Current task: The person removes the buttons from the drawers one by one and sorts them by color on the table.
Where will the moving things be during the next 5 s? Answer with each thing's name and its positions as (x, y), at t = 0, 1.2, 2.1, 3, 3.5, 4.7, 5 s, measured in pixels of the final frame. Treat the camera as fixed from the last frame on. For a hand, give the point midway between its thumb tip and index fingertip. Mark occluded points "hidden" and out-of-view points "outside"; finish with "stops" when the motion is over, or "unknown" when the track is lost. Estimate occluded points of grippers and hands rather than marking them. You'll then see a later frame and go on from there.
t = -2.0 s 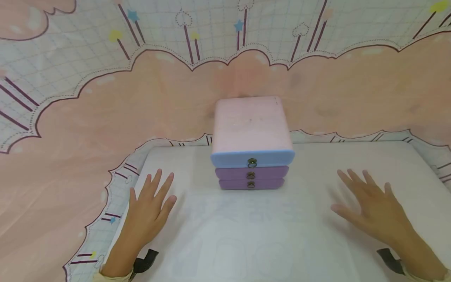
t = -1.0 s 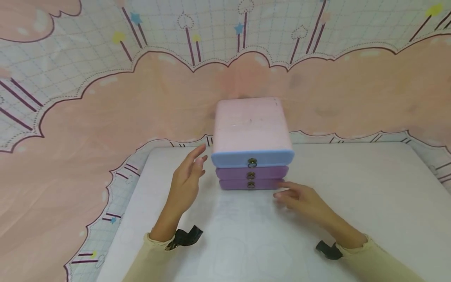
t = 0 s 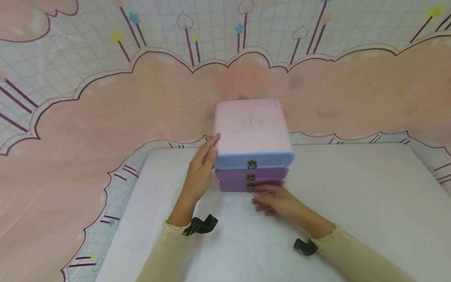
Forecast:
purple drawer: (250, 186) (250, 186) (250, 186) (253, 195) (254, 202) stops
right hand: (250, 193) (245, 195) (244, 196) (248, 210) (249, 221) (243, 207) (235, 195)

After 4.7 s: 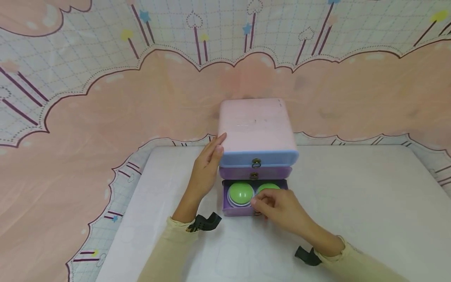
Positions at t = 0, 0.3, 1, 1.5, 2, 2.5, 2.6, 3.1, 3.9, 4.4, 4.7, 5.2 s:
green button: (241, 193) (241, 193) (240, 194) (240, 193) (240, 194) (240, 194) (240, 195) (245, 193) (272, 192) (298, 192) (311, 189) (314, 185)
right hand: (247, 205) (238, 194) (230, 194) (230, 194) (231, 193) (232, 193) (231, 193) (236, 190) (264, 191) (291, 189) (304, 186) (306, 183)

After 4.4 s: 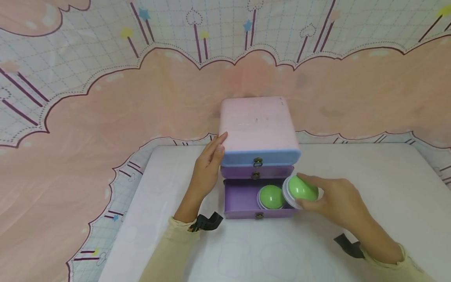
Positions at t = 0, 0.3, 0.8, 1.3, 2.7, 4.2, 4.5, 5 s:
green button: (300, 191) (313, 188) (316, 184) (310, 185) (307, 184) stops
right hand: (293, 189) (306, 185) (308, 182) (303, 182) (298, 180) (265, 195) (264, 197) (262, 197)

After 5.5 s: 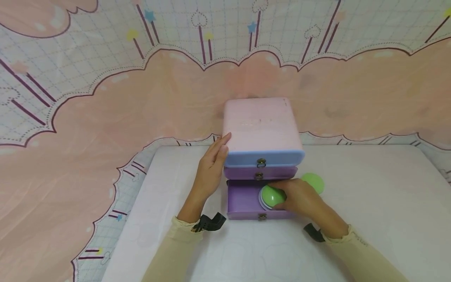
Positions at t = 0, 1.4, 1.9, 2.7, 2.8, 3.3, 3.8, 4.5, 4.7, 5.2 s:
green button: (272, 197) (273, 194) (276, 192) (306, 186) (312, 185) (334, 181) (345, 181) (343, 184) stops
right hand: (266, 196) (267, 193) (270, 191) (302, 185) (306, 184) (328, 179) (339, 179) (336, 181) stops

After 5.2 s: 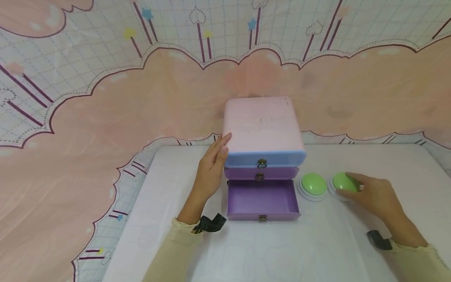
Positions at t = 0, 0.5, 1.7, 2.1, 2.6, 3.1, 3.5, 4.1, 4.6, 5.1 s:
purple drawer: (262, 201) (262, 201) (262, 201) (262, 201) (262, 201) (261, 199) (260, 195) stops
right hand: (337, 182) (336, 182) (303, 199) (290, 210) (287, 216) (286, 208) (283, 199) (283, 193) (273, 200) (256, 206)

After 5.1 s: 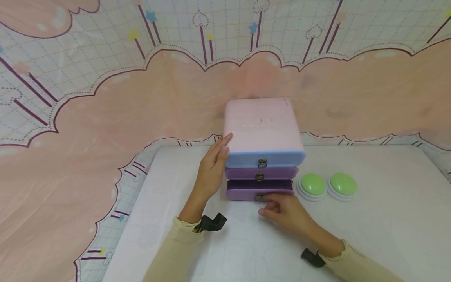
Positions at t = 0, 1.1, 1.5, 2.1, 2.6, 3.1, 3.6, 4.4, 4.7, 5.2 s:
purple drawer: (261, 174) (261, 174) (261, 174) (261, 174) (261, 174) (261, 174) (261, 174) (261, 180) (262, 185) (263, 191)
right hand: (256, 206) (258, 196) (256, 195) (257, 196) (262, 188) (255, 184) (257, 184) (259, 195) (258, 205) (260, 220)

